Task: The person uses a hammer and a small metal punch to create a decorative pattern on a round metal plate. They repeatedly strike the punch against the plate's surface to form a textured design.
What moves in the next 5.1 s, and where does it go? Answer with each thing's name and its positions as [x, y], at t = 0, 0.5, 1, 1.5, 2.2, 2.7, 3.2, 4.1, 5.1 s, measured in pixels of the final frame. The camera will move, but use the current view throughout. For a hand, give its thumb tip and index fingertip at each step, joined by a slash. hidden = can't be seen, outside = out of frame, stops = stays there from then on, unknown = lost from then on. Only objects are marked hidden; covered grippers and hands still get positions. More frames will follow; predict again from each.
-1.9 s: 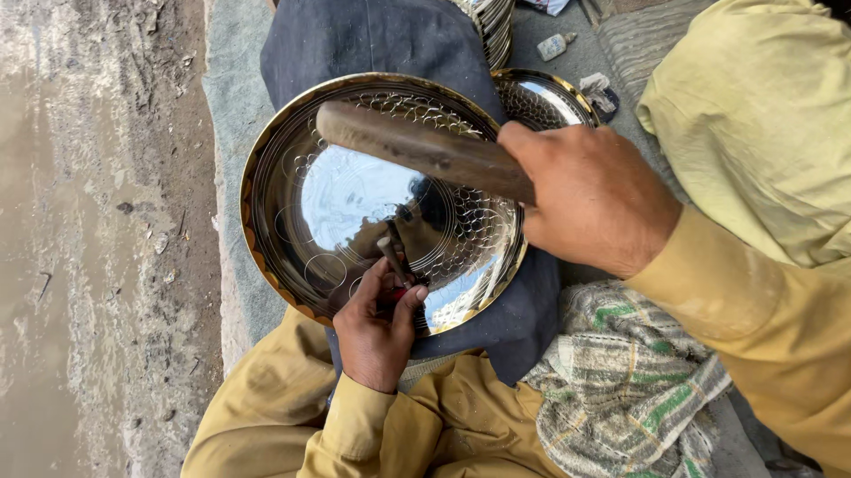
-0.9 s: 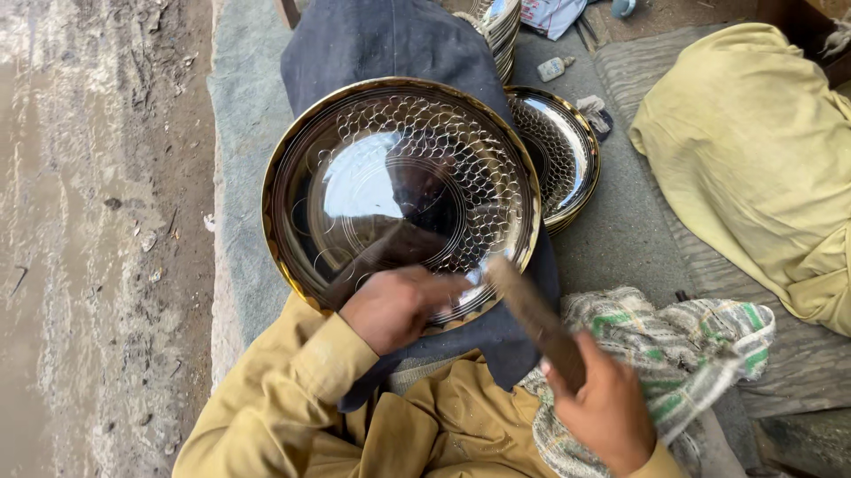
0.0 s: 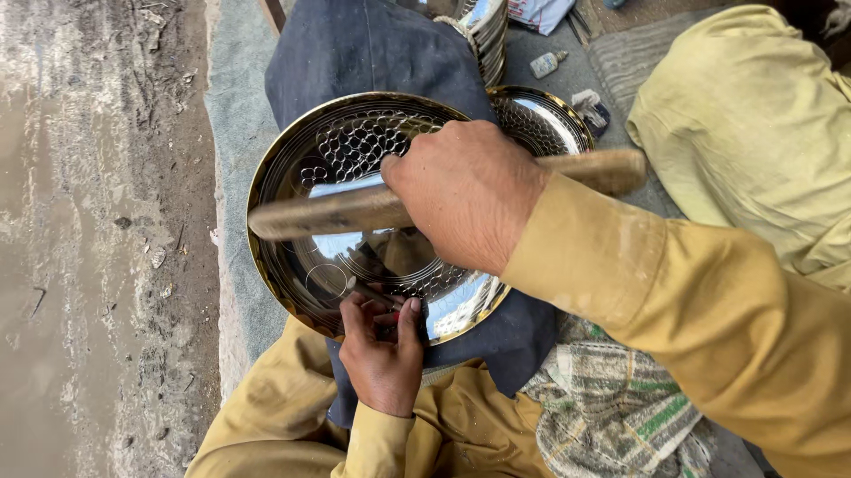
wooden stick mallet: [432, 197] [484, 189] [520, 241] [565, 354] [484, 168] [537, 266] [564, 358] [588, 342] [564, 268]
small metal punch: [372, 295] [386, 296] [438, 272] [471, 323] [411, 279] [458, 279] [480, 321] [487, 312] [466, 278]
left hand: [412, 299]/[375, 294] [418, 300]/[388, 294] [442, 305]/[434, 263] [454, 341]/[482, 310] [438, 301]/[406, 269] [457, 305]/[457, 257] [465, 342]/[499, 311] [462, 326]/[491, 302] [460, 305]/[471, 266]
right hand: [430, 209]/[417, 182] [449, 223]/[456, 205] [571, 282]/[560, 235] [553, 384]/[576, 368] [554, 229]/[548, 169] [610, 311]/[578, 271] [569, 402]/[584, 363] [566, 383]/[589, 362] [602, 324]/[614, 295]

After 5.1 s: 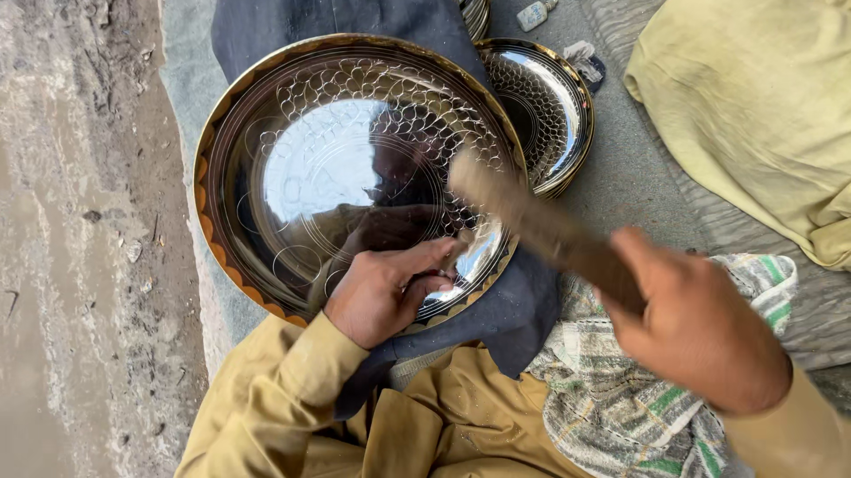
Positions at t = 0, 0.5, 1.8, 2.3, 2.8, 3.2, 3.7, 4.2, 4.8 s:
wooden stick mallet: [558, 239] [581, 310] [487, 360] [535, 240] [574, 232] [565, 235] [599, 209] [620, 306] [580, 254]
small metal punch: [452, 256] [479, 289] hidden hidden [251, 414] [389, 248] [448, 236] [494, 259] [386, 208]
round gold-rimmed metal plate: [360, 186] [360, 186] [382, 242] [375, 203] [374, 219] stops
left hand: [447, 287]/[456, 243] [453, 302]/[490, 274] unknown
right hand: [601, 297]/[613, 265] [574, 357]/[601, 336] [547, 354]/[535, 331] [607, 275]/[612, 264] [548, 290]/[565, 251] [533, 283]/[548, 267] [626, 264]/[642, 202] [591, 334]/[620, 316] [614, 309]/[626, 239]

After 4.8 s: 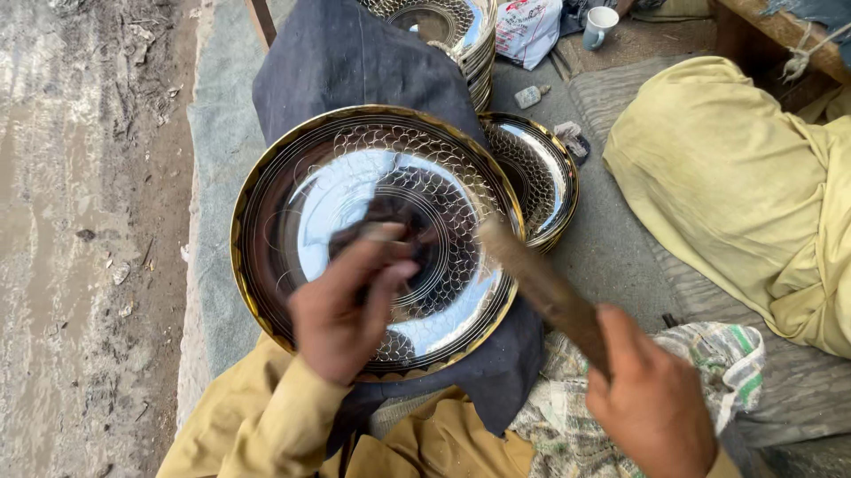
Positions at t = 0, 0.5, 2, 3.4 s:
wooden stick mallet: [556, 303] [524, 294] [571, 307] [523, 281]
small metal punch: [388, 239] [181, 292] [439, 285] [380, 291]
left hand: [398, 271]/[392, 232] [228, 310]/[190, 276] [431, 311]/[453, 269] [399, 314]/[381, 272]
right hand: [584, 357]/[597, 293] [568, 345]/[570, 295] [567, 359]/[598, 318] [546, 332]/[557, 285]

